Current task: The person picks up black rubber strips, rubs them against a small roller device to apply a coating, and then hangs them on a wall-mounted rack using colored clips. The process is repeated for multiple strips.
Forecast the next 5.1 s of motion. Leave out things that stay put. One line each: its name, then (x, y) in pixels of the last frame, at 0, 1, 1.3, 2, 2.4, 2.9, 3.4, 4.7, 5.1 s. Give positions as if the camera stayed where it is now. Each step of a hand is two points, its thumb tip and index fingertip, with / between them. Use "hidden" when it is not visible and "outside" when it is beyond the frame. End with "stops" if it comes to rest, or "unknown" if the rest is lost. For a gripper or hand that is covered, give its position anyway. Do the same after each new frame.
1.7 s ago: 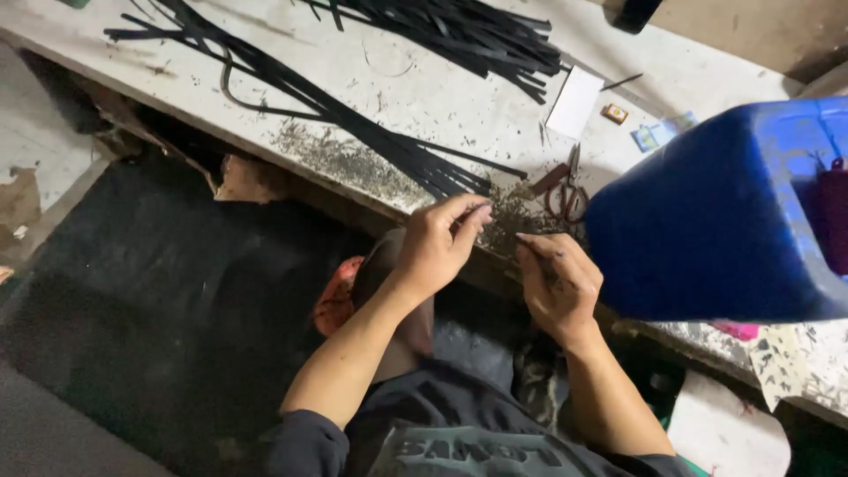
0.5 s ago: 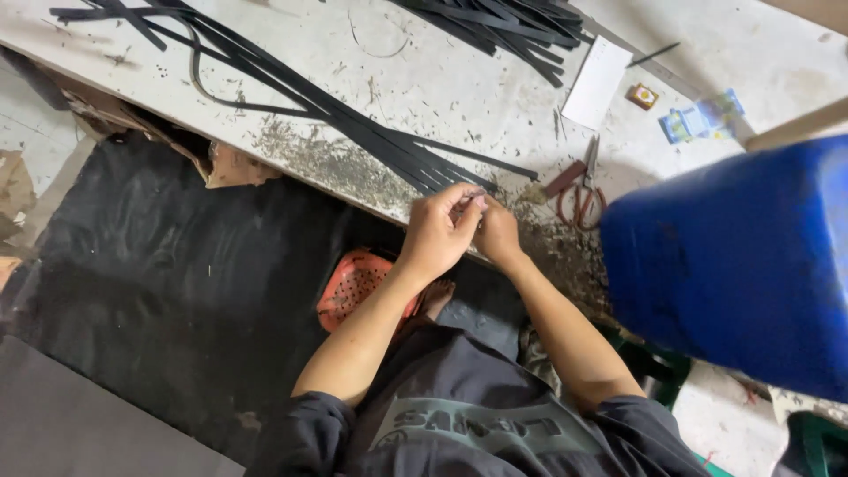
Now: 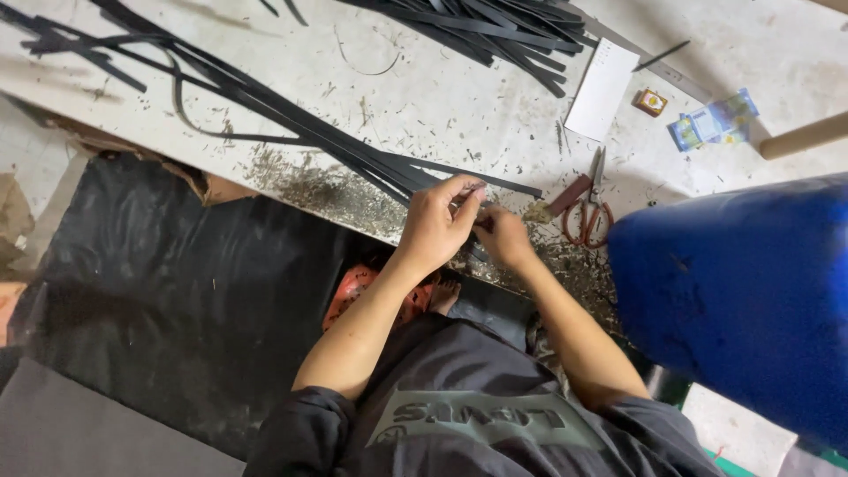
black rubber strip: (378, 164) (677, 247) (685, 244) (757, 300) (835, 328) outside outside outside outside
left hand: (480, 196)/(486, 189) (689, 250)/(684, 243) (707, 224)/(685, 226) (762, 277)/(749, 262) (827, 305)/(842, 285) outside outside outside outside
right hand: (473, 230)/(476, 220) (619, 266)/(628, 263) (681, 266)/(664, 269) (780, 313)/(753, 308) outside/(846, 361) outside outside outside outside

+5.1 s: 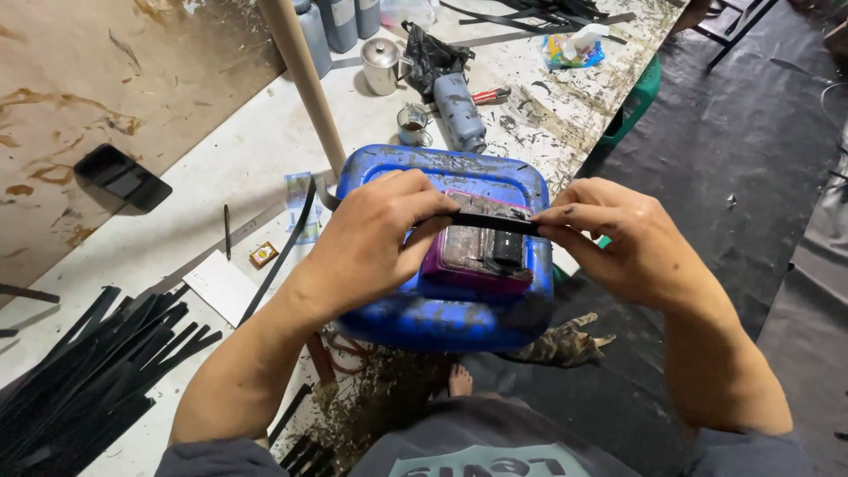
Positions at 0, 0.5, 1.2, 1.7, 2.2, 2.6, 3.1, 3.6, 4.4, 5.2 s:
black rubber strip: (484, 221) (461, 224) (472, 227) (375, 201) (376, 199) (379, 193) (378, 191) (379, 192) (378, 198) (520, 226)
left hand: (446, 226)/(456, 212) (421, 229)/(427, 219) (439, 229)/(439, 228) (472, 233)/(480, 228) (496, 233)/(495, 233) (496, 230)/(490, 229) (484, 231)/(487, 230) (497, 229)/(490, 229) (492, 221)/(495, 231) (493, 223)/(492, 221)
right hand: (545, 232)/(536, 227) (508, 230)/(515, 227) (523, 236)/(528, 236) (559, 247)/(573, 244) (524, 233)/(532, 232) (553, 237)/(563, 239) (575, 236)/(577, 242) (546, 236)/(561, 238) (534, 230)/(534, 229) (562, 242)/(570, 246)

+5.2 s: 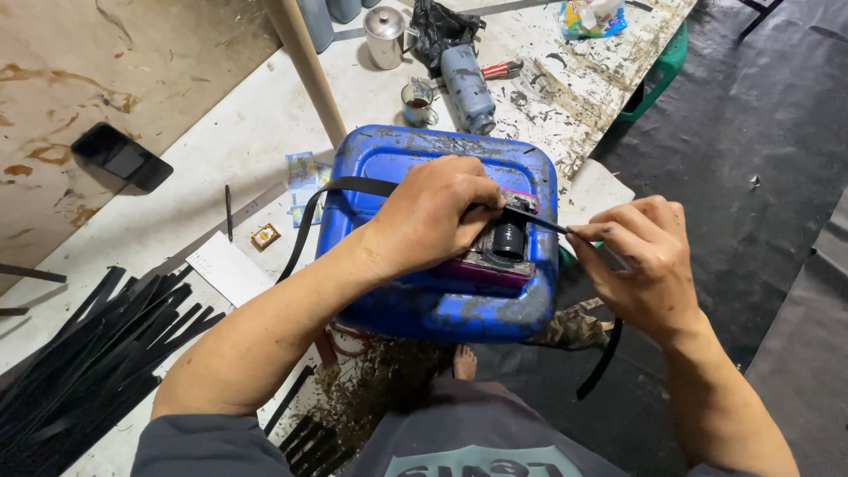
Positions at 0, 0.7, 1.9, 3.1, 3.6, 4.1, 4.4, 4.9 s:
right hand: (568, 233)/(576, 238) (537, 227)/(542, 221) (547, 224)/(558, 231) (555, 225)/(560, 226) (551, 222)/(557, 223) (547, 221)/(551, 223) (569, 229)/(585, 238) (566, 229)/(579, 235)

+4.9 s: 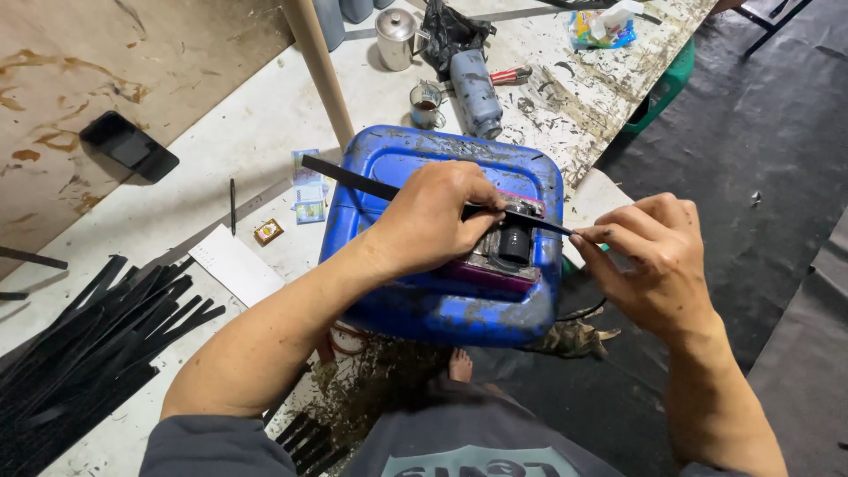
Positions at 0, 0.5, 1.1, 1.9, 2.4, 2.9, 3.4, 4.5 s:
black rubber strip: (543, 224) (546, 226) (540, 222) (509, 207) (525, 214) (529, 213) (527, 213) (559, 224)
left hand: (496, 214)/(498, 213) (495, 216)/(500, 213) (498, 215)/(501, 212) (489, 205)/(496, 198) (504, 212)/(516, 214) (492, 207)/(507, 209) (502, 210)/(501, 212) (491, 218)/(536, 211)
right hand: (571, 235)/(584, 241) (573, 237)/(587, 246) (557, 233)/(567, 231) (521, 209)/(536, 215) (536, 216)/(542, 221) (543, 213)/(550, 223) (531, 220)/(541, 218) (572, 223)/(581, 229)

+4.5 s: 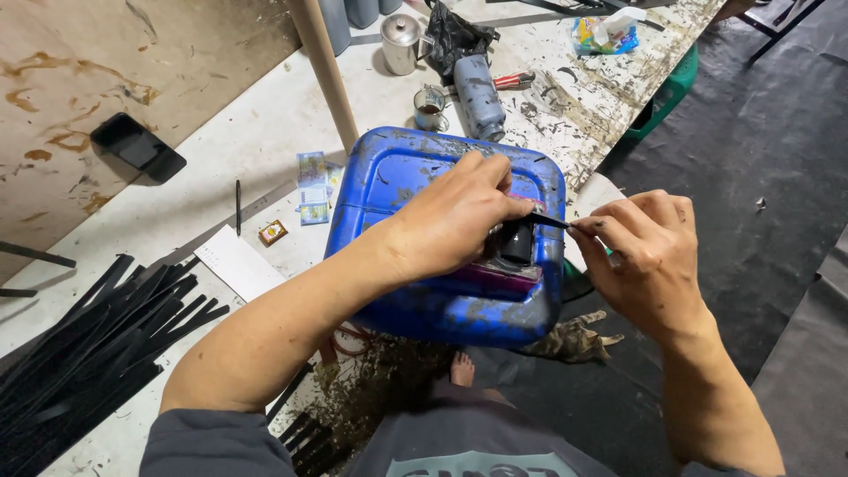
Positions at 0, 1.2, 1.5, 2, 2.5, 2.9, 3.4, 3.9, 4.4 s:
black rubber strip: (559, 224) (617, 252) (631, 283) (614, 333) (605, 366) (619, 364) (620, 356) (611, 351) (606, 343)
left hand: (493, 217)/(537, 211) (552, 223)/(610, 200) (572, 286)/(553, 283) (602, 326)/(591, 342) (597, 364)/(595, 356) (604, 359)/(609, 357) (612, 363)/(609, 361) (608, 364)/(603, 358) (603, 358)/(599, 349)
right hand: (572, 223)/(581, 229) (627, 256)/(641, 264) (644, 287)/(656, 300) (627, 348)/(644, 359) (631, 375)/(652, 373) (624, 212)/(622, 225) (507, 207)/(509, 211) (506, 203)/(505, 216) (608, 201)/(607, 195)

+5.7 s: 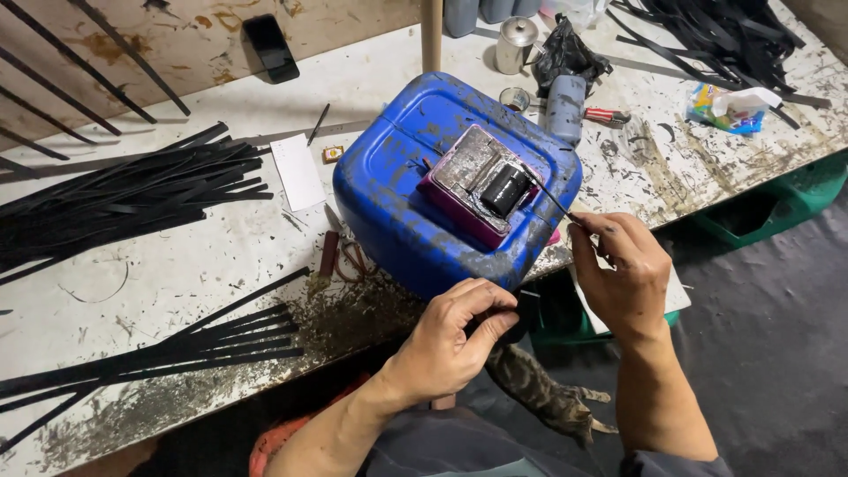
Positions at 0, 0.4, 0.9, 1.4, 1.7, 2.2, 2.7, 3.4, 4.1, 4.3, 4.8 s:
black rubber strip: (527, 309) (525, 309) (523, 312) (523, 323) (520, 328) (507, 338) (470, 366) (333, 457) outside outside outside
thin black stick tool: (551, 197) (543, 211) (553, 217) (574, 213) hidden hidden hidden hidden hidden hidden hidden
left hand: (514, 317)/(516, 308) (511, 318)/(512, 310) (510, 321)/(511, 315) (513, 331)/(511, 322) (511, 337)/(509, 330) (502, 350)/(495, 345) (467, 376)/(464, 384) outside outside outside outside
right hand: (576, 223)/(575, 220) (568, 238)/(567, 234) (574, 242)/(574, 239) (576, 221)/(579, 224) (543, 228)/(541, 235) (541, 223)/(540, 230) (552, 366)/(570, 345) (422, 399)/(429, 405) (343, 455)/(355, 453) (282, 454)/(316, 472) outside

